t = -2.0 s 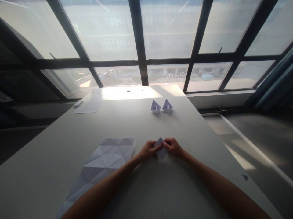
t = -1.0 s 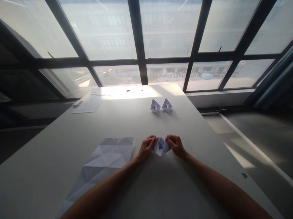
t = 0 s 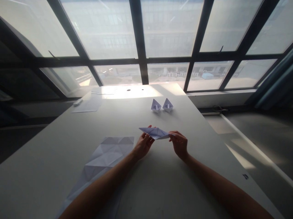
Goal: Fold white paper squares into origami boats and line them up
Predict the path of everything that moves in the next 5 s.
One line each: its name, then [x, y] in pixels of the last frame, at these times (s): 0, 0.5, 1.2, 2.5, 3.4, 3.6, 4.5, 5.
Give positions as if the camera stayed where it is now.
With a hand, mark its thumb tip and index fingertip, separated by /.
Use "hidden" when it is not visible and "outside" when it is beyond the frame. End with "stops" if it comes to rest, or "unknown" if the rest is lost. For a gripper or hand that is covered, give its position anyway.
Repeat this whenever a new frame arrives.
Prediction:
white origami boat: [156, 133] [157, 132] [157, 133] [160, 135] [160, 136] [159, 136] [156, 136] [157, 141]
left hand: [148, 133]/[150, 126] [152, 136]/[151, 126] [154, 138]/[152, 126] [155, 139]/[156, 129] [156, 139]/[157, 135] [156, 139]/[156, 136] [154, 135]/[153, 134] [161, 143]/[161, 142]
right hand: [171, 136]/[168, 135] [169, 137]/[168, 131] [173, 133]/[171, 128] [163, 143]/[164, 130] [165, 140]/[164, 138] [166, 139]/[165, 143] [168, 134]/[168, 140] [160, 144]/[163, 150]

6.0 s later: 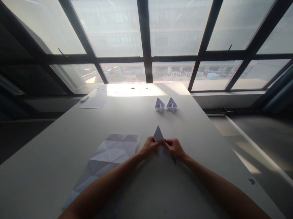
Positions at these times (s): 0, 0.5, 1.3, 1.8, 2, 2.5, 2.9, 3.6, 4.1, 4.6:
white origami boat: [163, 145] [163, 150] [153, 134] [157, 131] [154, 137] [162, 143] [163, 143] [164, 141] [165, 144] [163, 141]
left hand: [165, 142]/[164, 143] [154, 131]/[156, 133] [150, 129]/[152, 130] [153, 130]/[153, 127] [157, 134]/[156, 128] [163, 141]/[164, 139] [164, 141]/[164, 140] [163, 143]/[166, 140] [163, 143]/[167, 139] [162, 139]/[162, 133]
right hand: [162, 142]/[165, 149] [162, 148]/[167, 153] [163, 142]/[165, 150] [165, 145]/[169, 151] [162, 148]/[167, 151] [166, 142]/[167, 145] [169, 140]/[172, 142] [168, 139]/[171, 141] stops

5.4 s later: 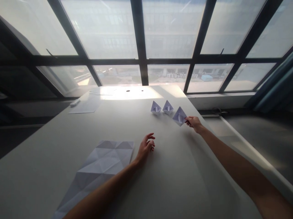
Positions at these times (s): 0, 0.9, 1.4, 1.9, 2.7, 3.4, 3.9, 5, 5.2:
white origami boat: [180, 117] [181, 108] stops
creased white paper sheet: [100, 176] [100, 176] [100, 176] [119, 178] [166, 153] [167, 149] stops
left hand: [153, 141]/[154, 134] [153, 141]/[153, 134] [168, 141]/[171, 142] [132, 169]/[138, 153] [160, 140]/[159, 132] [162, 142]/[162, 133] unknown
right hand: [184, 119]/[185, 120] [186, 103]/[187, 103] [192, 116]/[191, 118] [184, 126]/[183, 130] [166, 140]/[167, 131] [168, 138]/[169, 129] [170, 137]/[170, 129] [170, 138]/[169, 130] [174, 136]/[173, 129]

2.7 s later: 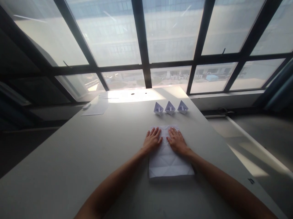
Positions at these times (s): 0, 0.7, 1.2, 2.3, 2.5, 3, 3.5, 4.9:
right hand: [168, 138]/[168, 130] [170, 136]/[171, 128] [172, 135]/[172, 128] [172, 136]/[171, 129] [176, 134]/[175, 128] [176, 134]/[175, 128] [170, 138]/[169, 131] [171, 140]/[167, 137]

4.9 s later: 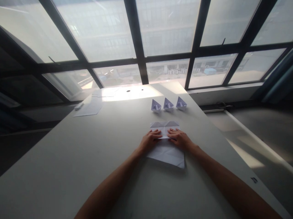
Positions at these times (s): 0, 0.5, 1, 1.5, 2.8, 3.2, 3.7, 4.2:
creased white paper sheet: [166, 145] [166, 141] [161, 134] [164, 136] [166, 140] stops
left hand: [160, 139]/[163, 136] [155, 131]/[156, 134] [147, 127]/[147, 127] [151, 132]/[155, 128] [166, 143]/[165, 132] stops
right hand: [170, 140]/[166, 136] [173, 132]/[175, 133] [174, 129]/[175, 127] [175, 131]/[175, 124] [172, 135]/[169, 125] [166, 140]/[164, 131] [166, 139]/[165, 130] unknown

